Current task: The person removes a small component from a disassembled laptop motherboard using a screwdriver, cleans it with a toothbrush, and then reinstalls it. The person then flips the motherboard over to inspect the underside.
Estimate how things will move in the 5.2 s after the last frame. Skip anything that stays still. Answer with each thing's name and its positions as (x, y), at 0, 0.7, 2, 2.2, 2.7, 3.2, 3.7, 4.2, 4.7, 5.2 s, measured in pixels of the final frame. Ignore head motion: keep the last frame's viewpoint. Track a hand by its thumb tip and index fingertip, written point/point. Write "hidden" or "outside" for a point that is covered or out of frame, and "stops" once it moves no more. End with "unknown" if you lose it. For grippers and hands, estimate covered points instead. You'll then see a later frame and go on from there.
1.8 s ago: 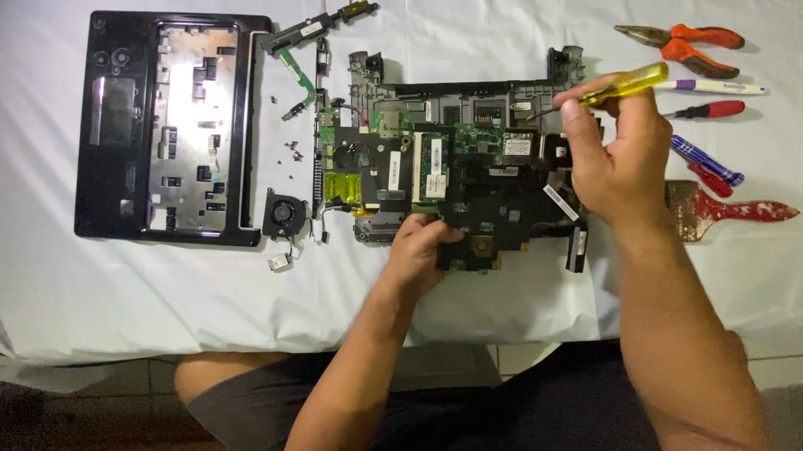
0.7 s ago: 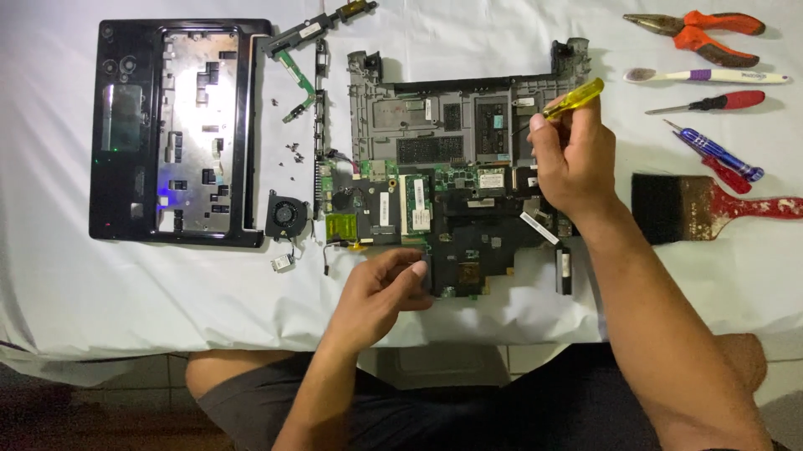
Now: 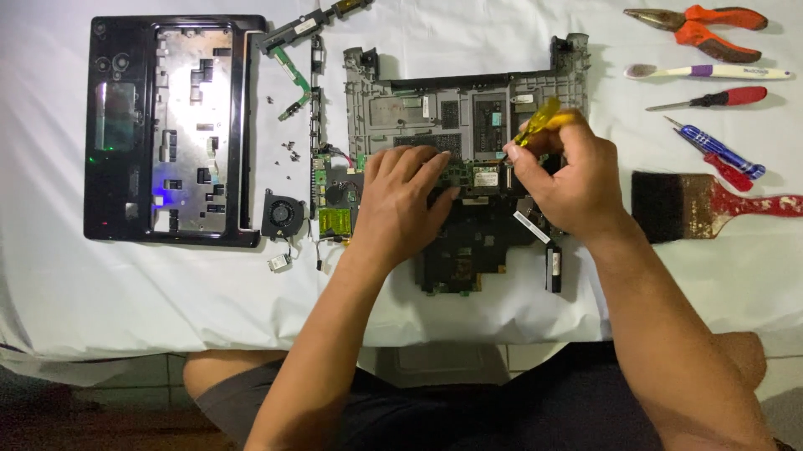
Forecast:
yellow-handled screwdriver: (531, 128) (530, 134) (531, 134) (532, 134) (544, 140) (544, 143) (544, 149) (532, 154) (534, 152) (544, 158)
left hand: (455, 192)/(449, 154) (454, 190)/(448, 156) (511, 159)/(517, 138) (522, 148)/(532, 127) (521, 154)/(527, 129) (525, 161)/(535, 141) (511, 163)/(513, 147) (458, 166)/(484, 155) (458, 177)/(486, 158) (469, 181)/(482, 160)
right hand: (514, 145)/(529, 135) (511, 150)/(526, 137) (531, 140)/(553, 156) (540, 143)/(519, 118) (509, 135)/(533, 120) (531, 147)/(533, 128) (509, 160)/(534, 123) (540, 156)/(527, 134) (540, 155)/(532, 130) (548, 149)/(560, 120)

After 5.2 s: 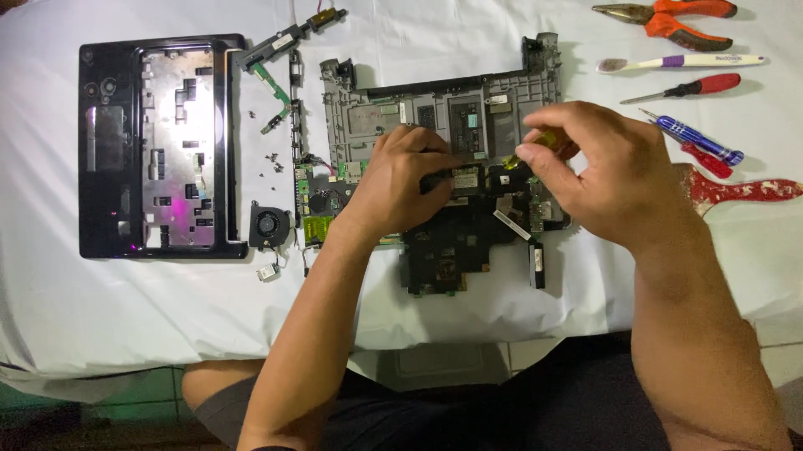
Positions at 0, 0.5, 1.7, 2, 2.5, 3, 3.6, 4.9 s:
yellow-handled screwdriver: (519, 157) (541, 179) (503, 212) (502, 210) (500, 209) (499, 210) (505, 206) (517, 266)
small wireless card: (465, 178) (465, 178) (465, 178) (464, 177) (465, 176) (465, 176) (466, 173) (463, 219)
left hand: (452, 183)/(464, 161) (456, 175)/(457, 168) (448, 172)/(450, 168) (448, 171)/(450, 167) (450, 166)/(451, 164) (451, 163)/(450, 163) (446, 157)/(451, 159) (453, 215)/(459, 206)
right hand: (523, 148)/(532, 119) (558, 134)/(546, 130) (481, 169)/(481, 170) (482, 170)/(482, 171) (485, 171)/(482, 169) (485, 167)/(482, 168) (491, 170)/(485, 175) (481, 214)/(475, 219)

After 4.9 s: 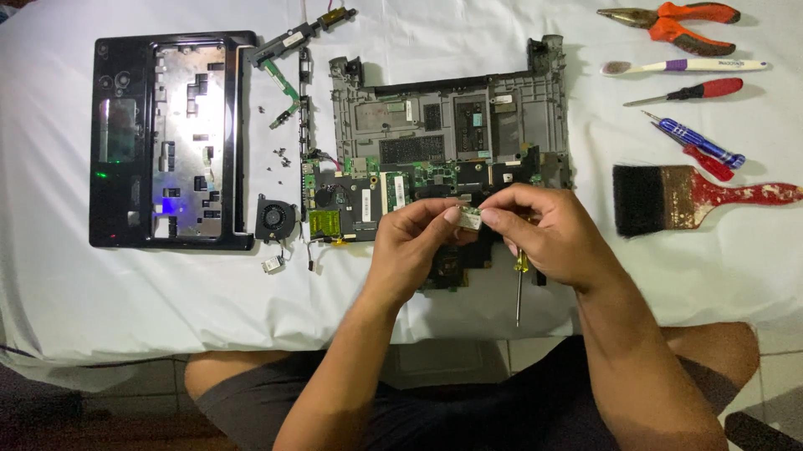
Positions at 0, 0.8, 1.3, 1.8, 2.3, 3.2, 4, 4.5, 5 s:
yellow-handled screwdriver: (522, 266) (494, 273) (514, 289) (513, 286) (532, 309) (537, 279) (548, 235) (555, 209) (562, 222)
small wireless card: (469, 218) (466, 217) (469, 238) (478, 236) (471, 210) (464, 199) (473, 207) stops
left hand: (459, 214)/(465, 205) (458, 212)/(462, 206) (468, 228)/(475, 227) (467, 240)/(478, 222) (467, 222)/(468, 202) (457, 211)/(457, 190) (474, 230)/(466, 201) (472, 228)/(467, 203) (469, 232)/(459, 176)
right hand: (487, 213)/(481, 219) (480, 205)/(474, 205) (476, 227)/(477, 231) (486, 222)/(486, 226) (496, 257)/(520, 264) (524, 225)/(529, 223) (543, 179)/(576, 204) (527, 195)/(556, 202) (532, 206)/(548, 193)

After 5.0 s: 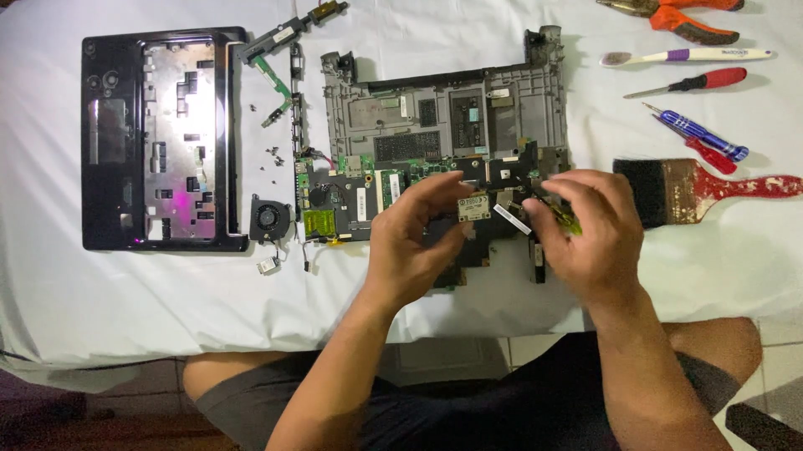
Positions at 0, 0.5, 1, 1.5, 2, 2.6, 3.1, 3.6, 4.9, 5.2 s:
small wireless card: (473, 207) (482, 205) (468, 197) (465, 203) (469, 206) (455, 194) (447, 193) (445, 191) (446, 178) (439, 181)
white and purple toothbrush: (685, 54) (685, 54) (685, 54) (685, 54) (662, 55) (520, 186) (520, 193) (535, 195) (496, 207) (498, 202)
left hand: (466, 228)/(455, 172) (475, 220)/(474, 169) (463, 214)/(455, 172) (461, 220)/(455, 180) (459, 228)/(454, 180) (448, 211)/(410, 137) (444, 212)/(412, 145) (433, 201)/(438, 186) (428, 199)/(424, 168) (437, 195)/(414, 161)
right hand: (531, 200)/(547, 187) (480, 210)/(492, 195) (627, 143)/(633, 124) (698, 105)/(700, 86) (674, 59)/(663, 44) (529, 204)/(505, 184) (545, 213)/(510, 189) (548, 205)/(525, 183) (522, 223)/(502, 206) (526, 217)/(512, 198)

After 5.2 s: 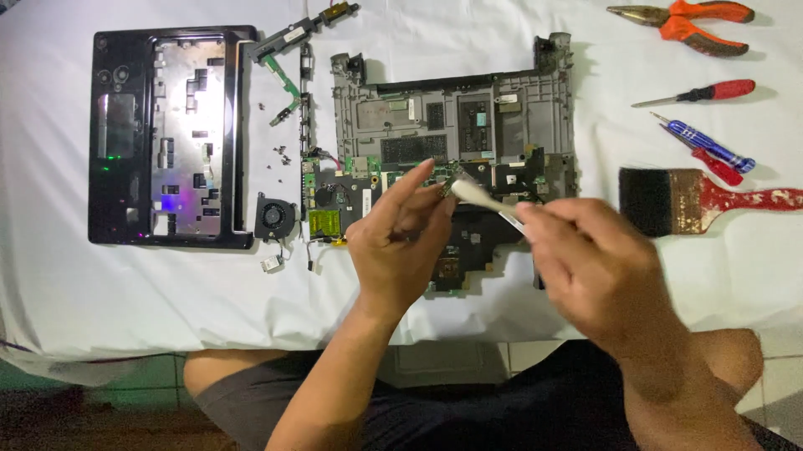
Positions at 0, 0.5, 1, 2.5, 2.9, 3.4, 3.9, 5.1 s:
small wireless card: (449, 188) (445, 181) (444, 182) (450, 183) (433, 183) (415, 186) (426, 197) (426, 198)
white and purple toothbrush: (517, 215) (513, 226) (513, 226) (509, 229) (552, 203) (538, 201) (523, 205) (526, 199)
left hand: (447, 202)/(426, 167) (434, 188)/(429, 161) (430, 191)/(430, 178) (439, 194)/(438, 183) (420, 188)/(421, 183) (403, 191)/(403, 185) (414, 204)/(413, 192) (417, 205)/(416, 195)
right hand: (536, 227)/(523, 207) (528, 238)/(510, 217) (524, 240)/(513, 219) (518, 242)/(507, 224) (562, 211)/(552, 190) (546, 213)/(536, 194) (539, 220)/(522, 213) (535, 213)/(529, 206)

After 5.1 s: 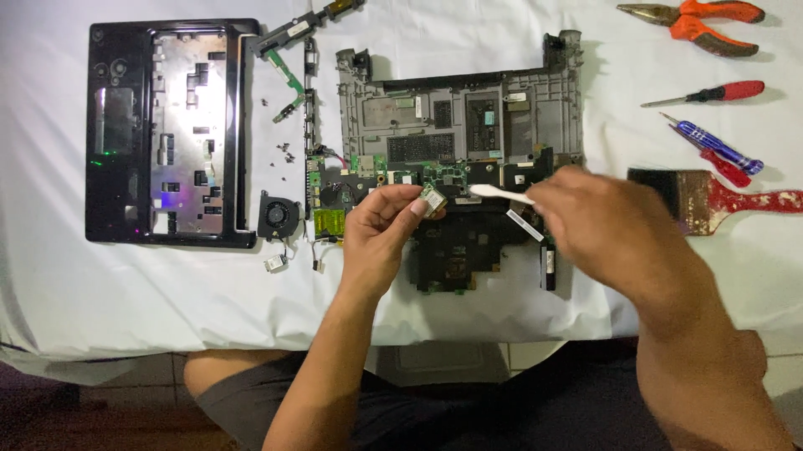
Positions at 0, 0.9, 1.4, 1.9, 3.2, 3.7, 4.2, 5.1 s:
small wireless card: (432, 198) (431, 200) (433, 199) (431, 198) (431, 199) (447, 196) (484, 166) (480, 177)
white and purple toothbrush: (533, 200) (546, 174) (554, 182) (557, 200) (723, 119) (737, 128) stops
left hand: (422, 205)/(421, 195) (421, 207)/(421, 195) (422, 207)/(422, 194) (420, 205)/(421, 193) (422, 206)/(423, 193) (436, 200)/(439, 190) (473, 171)/(481, 145) (467, 168)/(480, 159)
right hand: (541, 213)/(535, 207) (559, 188)/(555, 180) (568, 190)/(554, 172) (569, 207)/(566, 211) (724, 126)/(714, 114) (594, 170)/(592, 142) (500, 167)/(495, 152) (499, 165)/(495, 164)

